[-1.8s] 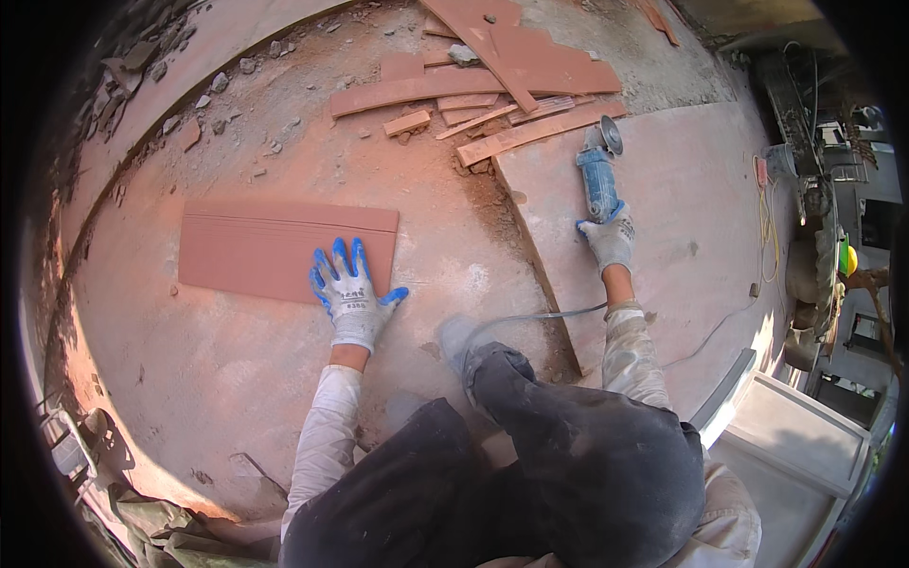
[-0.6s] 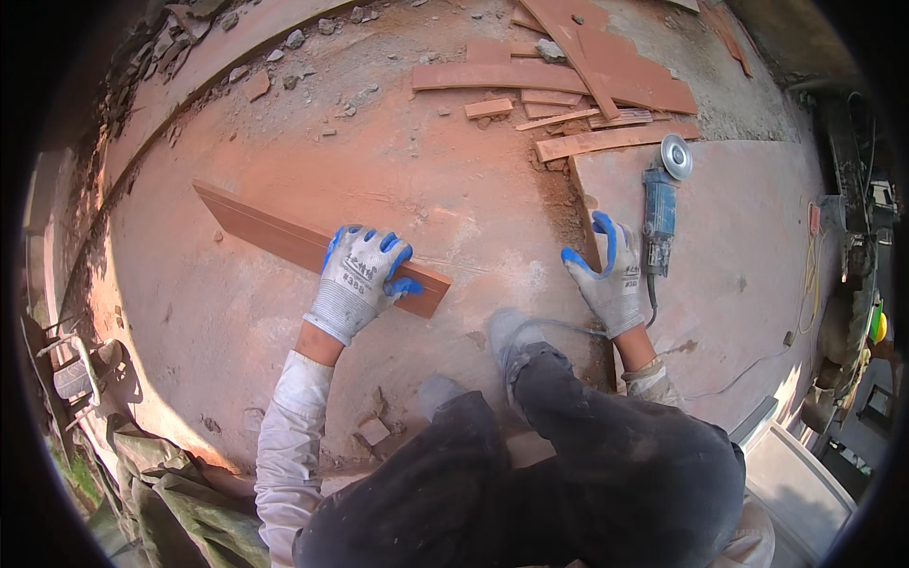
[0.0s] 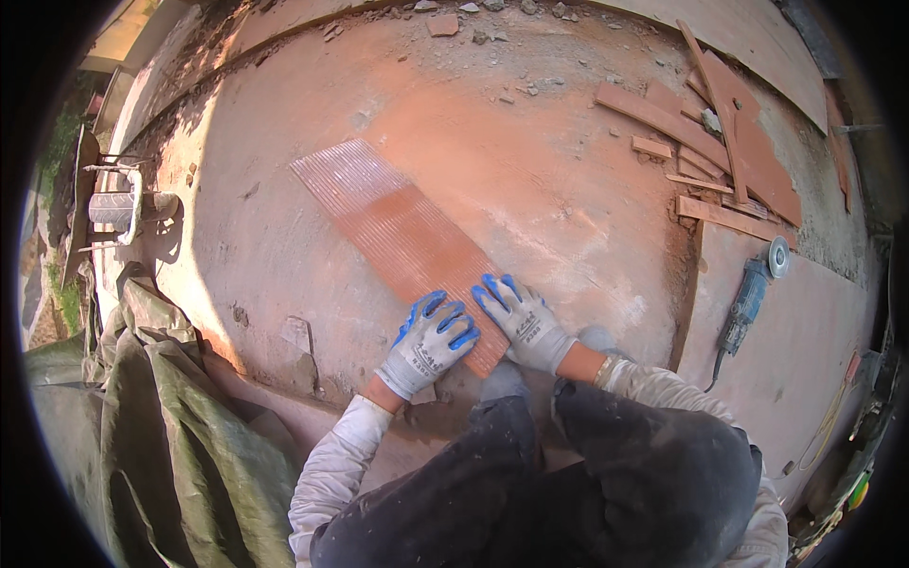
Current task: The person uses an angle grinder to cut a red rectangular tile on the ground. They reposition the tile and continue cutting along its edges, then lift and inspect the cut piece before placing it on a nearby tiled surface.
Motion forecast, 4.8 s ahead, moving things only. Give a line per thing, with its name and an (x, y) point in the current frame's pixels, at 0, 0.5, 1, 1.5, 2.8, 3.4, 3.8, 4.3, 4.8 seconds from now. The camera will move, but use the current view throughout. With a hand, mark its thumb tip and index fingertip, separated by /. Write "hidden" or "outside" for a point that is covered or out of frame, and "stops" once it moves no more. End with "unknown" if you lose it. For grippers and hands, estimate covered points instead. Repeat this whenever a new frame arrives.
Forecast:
red rectangular tile: (406, 244) (414, 242) (398, 241) (423, 238) (426, 210) (432, 194) (439, 200) (445, 215) (445, 215)
long ribbed red tile strip: hidden (385, 306) (368, 300) (496, 162) (518, 151) stops
left hand: (459, 349)/(472, 339) (468, 372)/(482, 359) (480, 360)/(487, 340) (488, 319)/(440, 315) (519, 297)/(466, 265) (528, 282)/(467, 245) (527, 278)/(485, 232) (535, 282)/(518, 252) (584, 332)/(580, 301)
right hand: (498, 342)/(479, 288) (502, 338)/(485, 307) (473, 335)/(470, 344) (550, 248)/(565, 217) (516, 290)/(505, 272) (604, 266)/(603, 241) (739, 283)/(772, 283) (729, 295)/(751, 301) (724, 296)/(742, 302)

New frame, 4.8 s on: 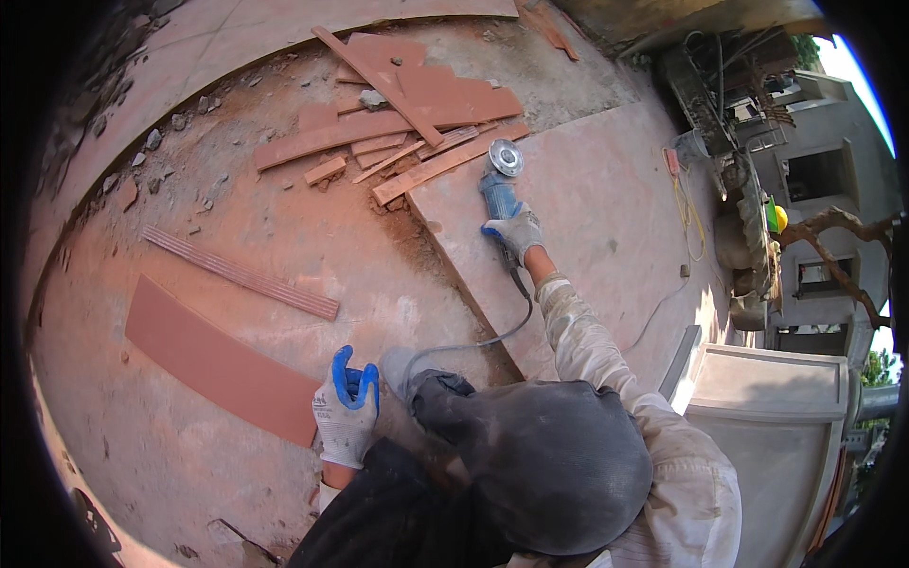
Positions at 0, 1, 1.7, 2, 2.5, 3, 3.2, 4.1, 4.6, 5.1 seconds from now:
red rectangular tile: (217, 366) (217, 366) (217, 366) (217, 366) (217, 366) (217, 366) (217, 366) (223, 353) (227, 350) (215, 385)
blue angle grinder: (501, 197) (287, 319) (281, 326) (269, 346) (269, 404) (239, 362) (263, 342) (290, 319) (285, 327) (265, 336)
left hand: (372, 371)/(349, 350) (401, 381)/(377, 340) (392, 377)/(384, 355) (387, 388)/(373, 369) (326, 398)/(283, 355) (315, 325)/(282, 329) (300, 358)/(252, 370) (318, 388)/(268, 431) (301, 394)/(291, 402) (264, 458)/(267, 443)
right hand: (486, 226)/(509, 214) (335, 342)/(313, 312) (328, 383)/(298, 314) (326, 392)/(290, 334) (359, 416)/(301, 376) (318, 379)/(295, 313) (326, 353)/(299, 317) (344, 346)/(313, 319) (329, 367)/(296, 329) (326, 377)/(290, 333)

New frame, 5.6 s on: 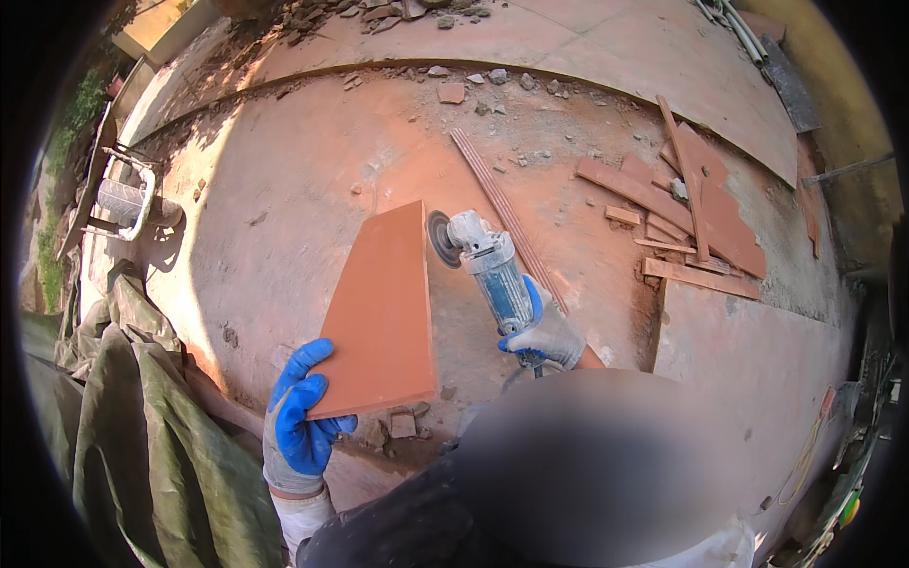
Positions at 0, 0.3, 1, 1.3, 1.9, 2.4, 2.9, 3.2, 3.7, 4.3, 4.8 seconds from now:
red rectangular tile: (381, 310) (326, 268) (354, 295) (364, 301) (372, 306) (375, 306) (373, 306) (371, 305) (370, 307) (365, 304) (363, 302)
blue angle grinder: (498, 281) (487, 283) (490, 308) (489, 309) (485, 314) (479, 313) (476, 305) (472, 300) (471, 294) (463, 279) (461, 272)
left hand: (304, 384)/(321, 343) (238, 316)/(254, 279) (280, 362)/(277, 324) (306, 379)/(295, 346) (318, 389)/(303, 353) (318, 393)/(303, 359) (314, 396)/(301, 359) (312, 397)/(298, 358) (310, 403)/(296, 363) (295, 401)/(287, 362) (289, 402)/(282, 364)
right hand: (503, 345)/(504, 290) (485, 342)/(487, 294) (501, 373)/(479, 320) (497, 374)/(479, 323) (493, 381)/(480, 322) (485, 376)/(474, 322) (480, 367)/(471, 317) (479, 362)/(470, 314) (475, 346)/(469, 313) (466, 330)/(460, 293) (462, 319)/(458, 287)

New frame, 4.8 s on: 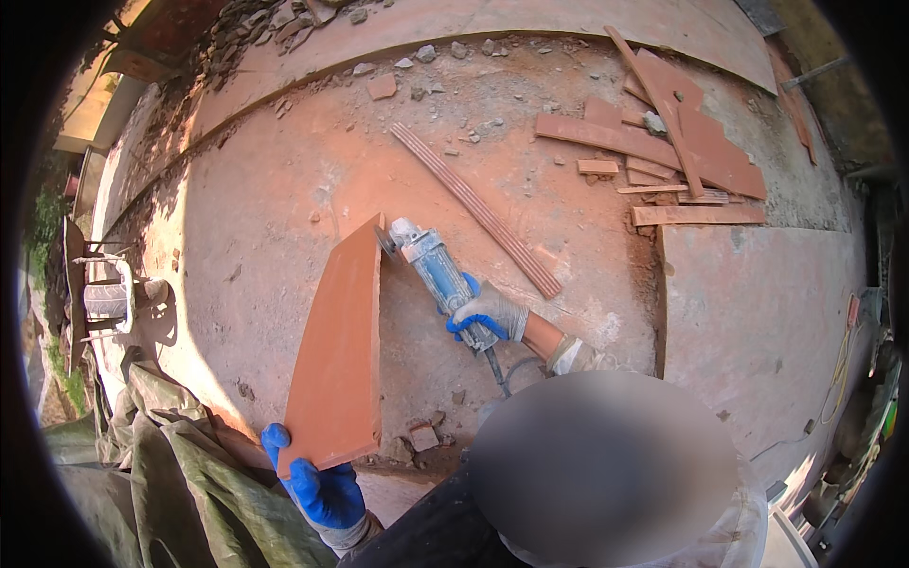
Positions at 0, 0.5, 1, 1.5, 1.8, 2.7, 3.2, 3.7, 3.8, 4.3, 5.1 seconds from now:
red rectangular tile: (338, 345) (338, 344) (335, 341) (306, 333) (258, 270) (316, 334) (321, 338) (324, 342) (323, 341) (309, 339) (303, 333)
blue angle grinder: (439, 274) (439, 275) (435, 266) (432, 253) (438, 238) (467, 327) (455, 309) (444, 276) (443, 273) (476, 313) (450, 301)
left hand: (292, 468)/(280, 430) (288, 470)/(276, 428) (281, 468)/(269, 424) (219, 438)/(224, 388) (145, 339)/(170, 316) (246, 444)/(255, 393) (257, 447)/(260, 395) (266, 455)/(266, 400) (262, 454)/(265, 398) (241, 442)/(249, 387) (236, 419)/(225, 367)
right hand: (451, 324)/(441, 289) (449, 323)/(439, 290) (440, 305)/(438, 282) (443, 296)/(433, 274) (448, 280)/(438, 259) (493, 401)/(463, 330) (475, 376)/(452, 313) (458, 328)/(446, 287) (455, 320)/(444, 283) (493, 386)/(474, 310) (470, 365)/(451, 302)

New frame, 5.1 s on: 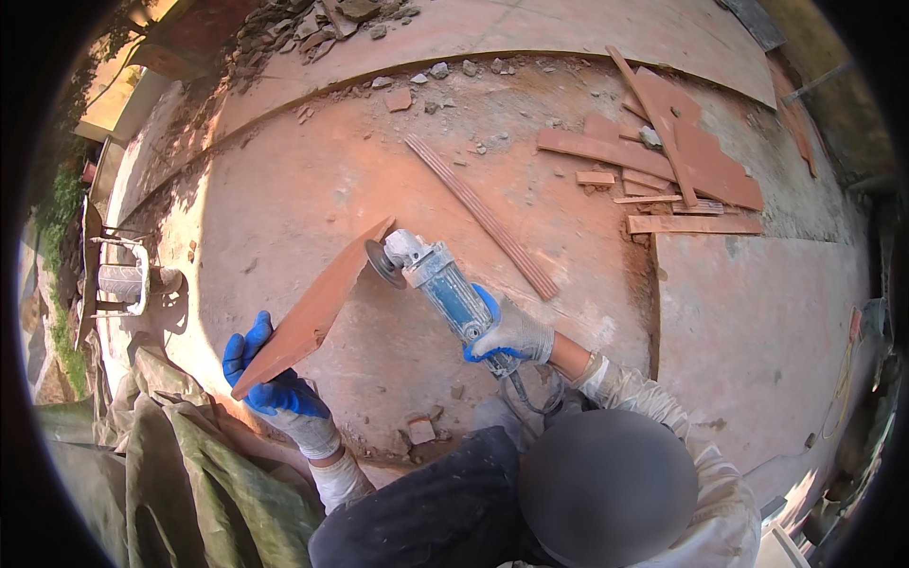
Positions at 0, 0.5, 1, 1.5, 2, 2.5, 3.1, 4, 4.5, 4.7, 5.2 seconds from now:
red rectangular tile: (315, 310) (328, 319) (318, 352) (328, 366) (334, 382) (348, 385) (344, 386) (337, 387) (347, 385) (342, 384) (340, 390)
blue angle grinder: (452, 295) (484, 285) (477, 302) (473, 299) (475, 297) (480, 294) (485, 289) (491, 293) (494, 287) stops
left hand: (245, 380)/(239, 336) (315, 313)/(310, 317) (300, 363)/(287, 352) (305, 387)/(295, 378) (290, 412)/(287, 407) (314, 433)/(309, 423) (299, 437)/(305, 429) (272, 374)/(275, 384) (286, 377)/(325, 395) (303, 414)/(293, 421) (281, 391)/(284, 404)
right hand: (468, 356)/(453, 297) (492, 337)/(483, 298) (488, 360)/(476, 312) (483, 359)/(471, 298) (488, 362)/(476, 307) (494, 359)/(477, 294) (500, 353)/(484, 292) (505, 359)/(491, 294) (507, 352)/(492, 294) stops

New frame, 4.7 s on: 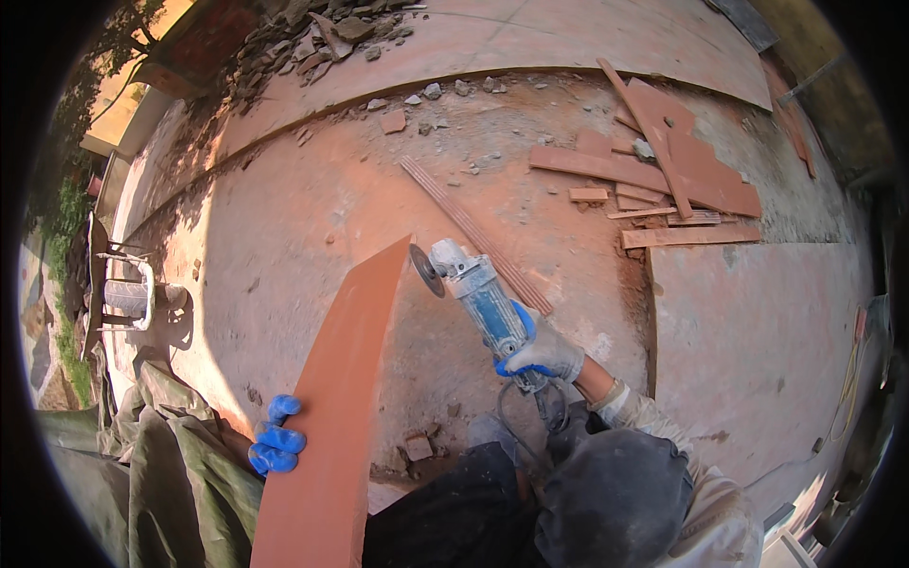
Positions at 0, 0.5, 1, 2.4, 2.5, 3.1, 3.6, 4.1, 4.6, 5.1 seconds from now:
red rectangular tile: (338, 402) (335, 407) (330, 397) (381, 353) (380, 353) (381, 350) (375, 354) stops
blue angle grinder: (487, 305) (484, 305) (483, 314) (544, 286) (542, 286) (516, 298) (499, 272) (548, 271) (699, 284) (699, 306)
left hand: (302, 430)/(292, 436) (281, 408)/(282, 420) (278, 397)/(282, 414) (390, 381)/(391, 361) (389, 383)/(390, 362) (387, 389)/(390, 362) (519, 375)/(490, 334) (516, 381)/(499, 344) (385, 373)/(344, 365) (377, 368)/(369, 375)
right hand: (499, 367)/(488, 312) (498, 367)/(486, 311) (495, 379)/(486, 318) (549, 349)/(540, 305) (546, 349)/(538, 305) (522, 358)/(511, 314) (500, 318)/(490, 290) (534, 323)/(544, 287) (710, 321)/(679, 280) (711, 327)/(680, 322)

